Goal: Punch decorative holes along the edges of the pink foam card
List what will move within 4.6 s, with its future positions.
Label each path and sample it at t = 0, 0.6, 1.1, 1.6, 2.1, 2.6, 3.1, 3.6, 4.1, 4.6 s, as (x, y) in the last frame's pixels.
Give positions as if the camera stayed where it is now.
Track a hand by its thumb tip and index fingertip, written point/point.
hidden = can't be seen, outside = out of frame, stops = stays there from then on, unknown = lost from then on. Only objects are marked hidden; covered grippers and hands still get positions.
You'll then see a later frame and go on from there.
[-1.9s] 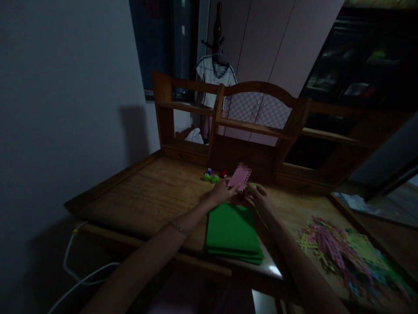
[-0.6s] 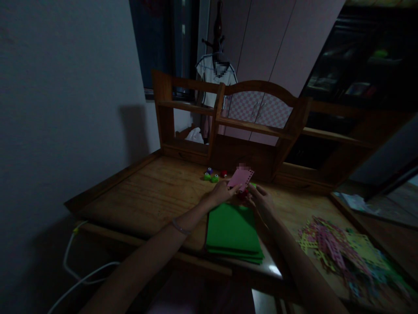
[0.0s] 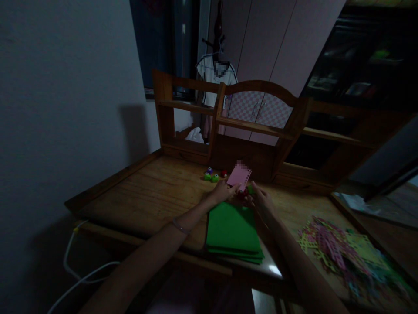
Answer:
right hand: (253, 184)/(248, 189) (254, 184)/(248, 194) (249, 187)/(244, 192) (243, 192)/(240, 190) stops

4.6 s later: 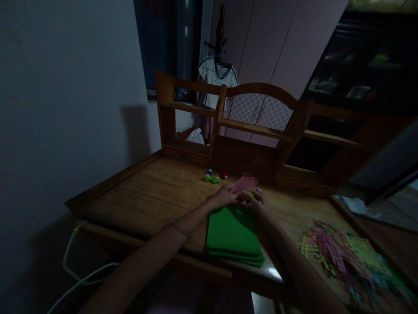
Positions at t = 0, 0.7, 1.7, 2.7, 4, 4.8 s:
right hand: (245, 194)/(243, 196) (245, 193)/(242, 196) (257, 184)/(254, 198) (248, 190)/(245, 194) (245, 192)/(243, 197) (243, 193)/(242, 193)

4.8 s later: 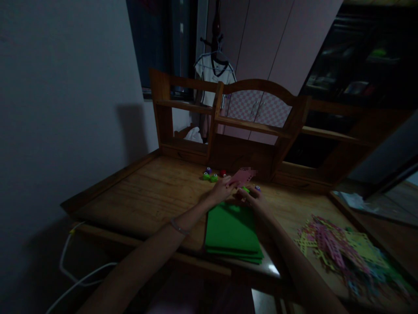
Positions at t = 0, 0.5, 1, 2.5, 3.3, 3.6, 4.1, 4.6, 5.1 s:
green craft hole punch: (246, 190) (245, 191) (245, 191) (246, 193) (250, 189) (253, 188) (255, 184) (257, 186) (262, 185)
right hand: (242, 191)/(240, 191) (241, 191)/(239, 190) (241, 191)/(238, 190) (240, 193)/(240, 196) (254, 183)/(246, 192) (257, 180)/(248, 188) (261, 179)/(250, 183) (262, 179)/(253, 185) (268, 179)/(257, 183)

